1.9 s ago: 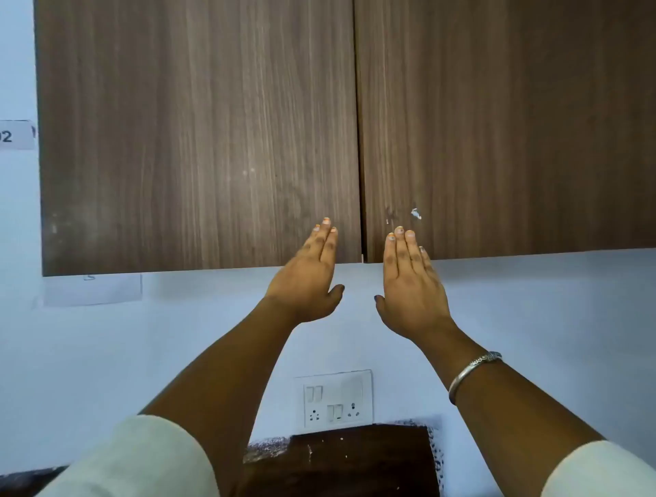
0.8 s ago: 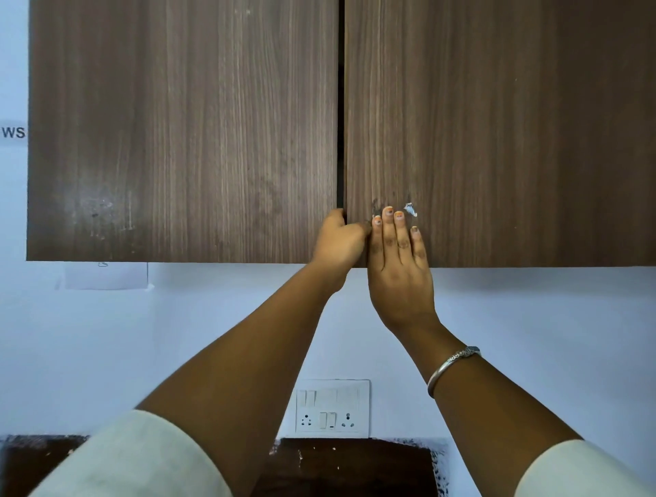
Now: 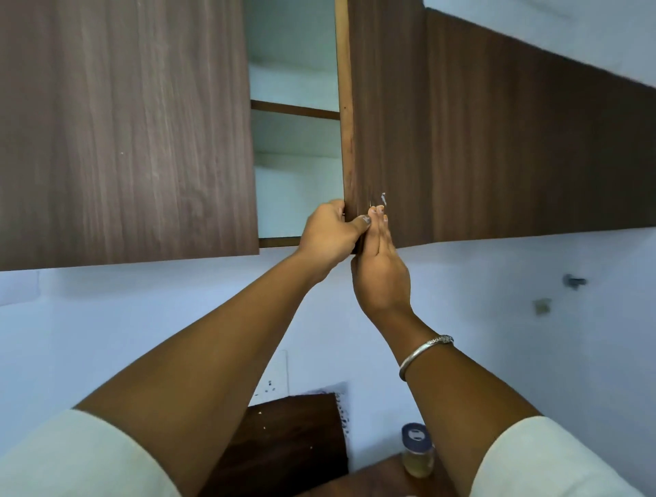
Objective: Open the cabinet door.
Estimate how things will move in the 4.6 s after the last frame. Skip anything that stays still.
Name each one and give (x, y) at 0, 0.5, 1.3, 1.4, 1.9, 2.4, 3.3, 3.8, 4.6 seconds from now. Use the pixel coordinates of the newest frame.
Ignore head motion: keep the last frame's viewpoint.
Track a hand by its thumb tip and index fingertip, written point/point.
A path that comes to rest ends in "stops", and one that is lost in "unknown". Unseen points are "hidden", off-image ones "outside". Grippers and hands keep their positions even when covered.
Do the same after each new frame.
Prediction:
wooden cabinet door (right-hinged): (384, 123) (451, 94) (527, 104) (528, 105) (516, 129) (516, 129) (516, 129) (516, 129) hidden
wooden cabinet door (left-hinged): (125, 131) (125, 131) (125, 131) (125, 131) (125, 131) (125, 131) (112, 149) (127, 107) outside
left hand: (368, 215)/(367, 216) (490, 225)/(464, 181) outside outside (623, 248)/(581, 202) (396, 260)/(371, 218) (223, 252)/(227, 214) (208, 249)/(208, 201) outside
right hand: (368, 246)/(374, 206) (463, 233)/(469, 214) outside outside (602, 257)/(571, 269) (381, 273)/(399, 239) (242, 230)/(255, 217) (232, 229)/(242, 220) outside

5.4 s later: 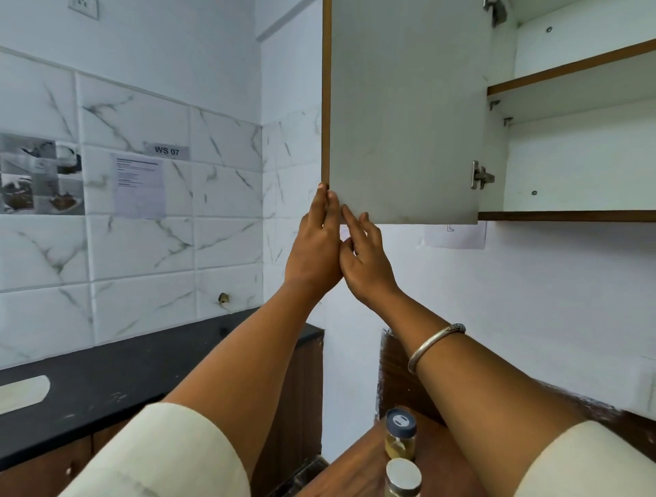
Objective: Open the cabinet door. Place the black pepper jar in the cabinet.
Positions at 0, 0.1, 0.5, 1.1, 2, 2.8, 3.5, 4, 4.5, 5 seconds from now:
wooden cabinet door (left-hinged): (405, 113) (406, 117) (399, 160) stops
left hand: (350, 239)/(329, 187) (354, 245)/(331, 191) (377, 268)/(380, 218) (435, 454)/(421, 389) outside outside/(460, 448) outside/(552, 476) outside/(537, 469) outside/(530, 471) outside/(531, 463)
right hand: (342, 235)/(344, 203) (344, 240)/(347, 202) (367, 267)/(386, 214) (420, 439)/(418, 399) outside outside/(517, 480) outside/(597, 496) outside/(590, 493) outside/(608, 492) outside/(605, 496)

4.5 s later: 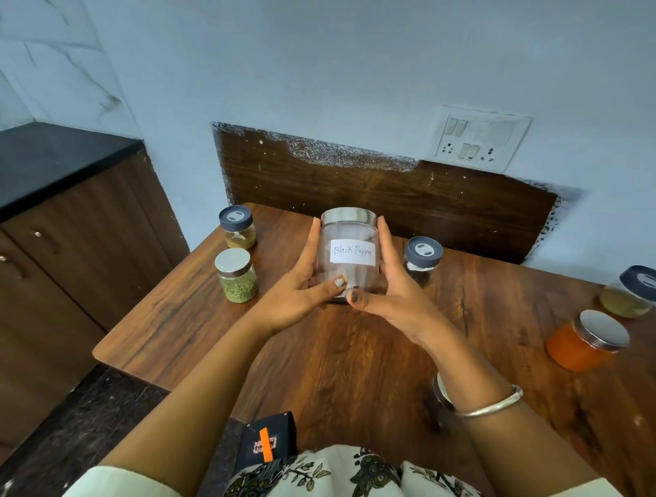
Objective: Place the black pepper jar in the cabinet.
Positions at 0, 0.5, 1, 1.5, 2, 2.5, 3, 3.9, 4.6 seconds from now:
black pepper jar: (350, 254) (333, 254) (297, 262) (277, 231) outside outside outside outside outside
left hand: (345, 284)/(316, 222) (331, 299)/(311, 215) (293, 307)/(285, 217) (277, 277)/(266, 184) (295, 44)/outside outside outside outside outside
right hand: (339, 299)/(374, 220) (343, 318)/(372, 225) (301, 318)/(349, 221) (294, 290)/(333, 188) (317, 60)/outside outside outside outside outside

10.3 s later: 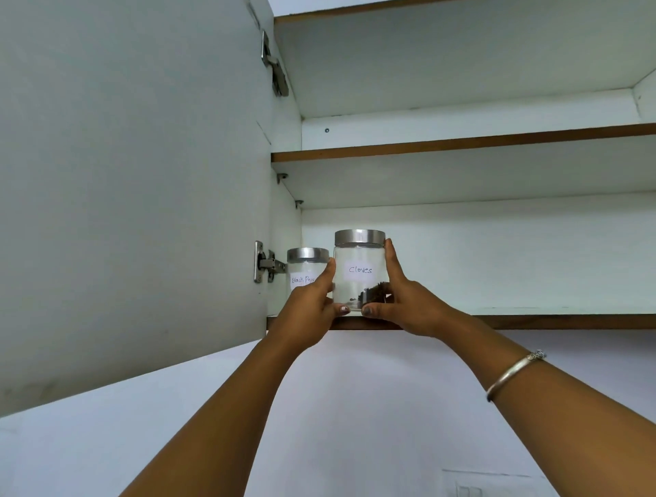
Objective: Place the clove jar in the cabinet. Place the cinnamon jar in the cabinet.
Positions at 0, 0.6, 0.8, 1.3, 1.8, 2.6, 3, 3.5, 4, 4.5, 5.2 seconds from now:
left hand: (343, 302)/(333, 250) (347, 307)/(333, 282) (341, 296)/(329, 286) (339, 298)/(327, 294) (349, 330)/(347, 310) unknown
right hand: (361, 307)/(388, 235) (354, 310)/(367, 295) (355, 310)/(365, 307) (360, 307)/(368, 312) (361, 324)/(391, 286) unknown

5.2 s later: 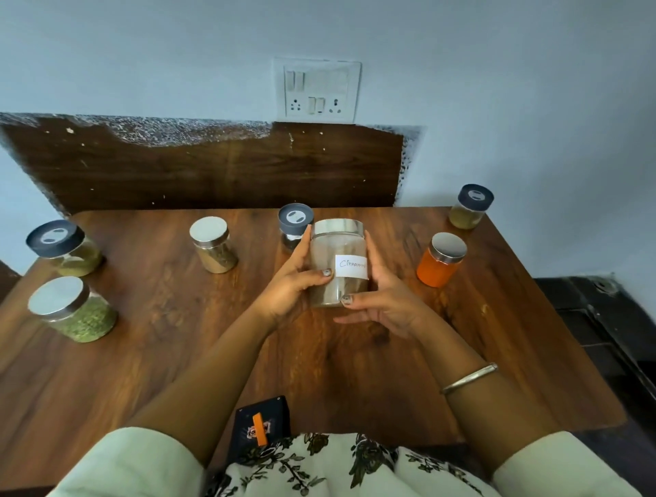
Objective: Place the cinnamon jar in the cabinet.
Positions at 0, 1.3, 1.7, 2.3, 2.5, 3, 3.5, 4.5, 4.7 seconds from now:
cinnamon jar: (338, 262) outside outside outside outside outside outside outside outside
left hand: (335, 277)/(327, 231) (292, 19)/outside outside outside outside outside outside (300, 8)/outside (371, 133)/(371, 85)
right hand: (338, 305)/(357, 234) (288, 41)/outside outside outside outside outside outside (297, 14)/outside (366, 140)/(366, 82)

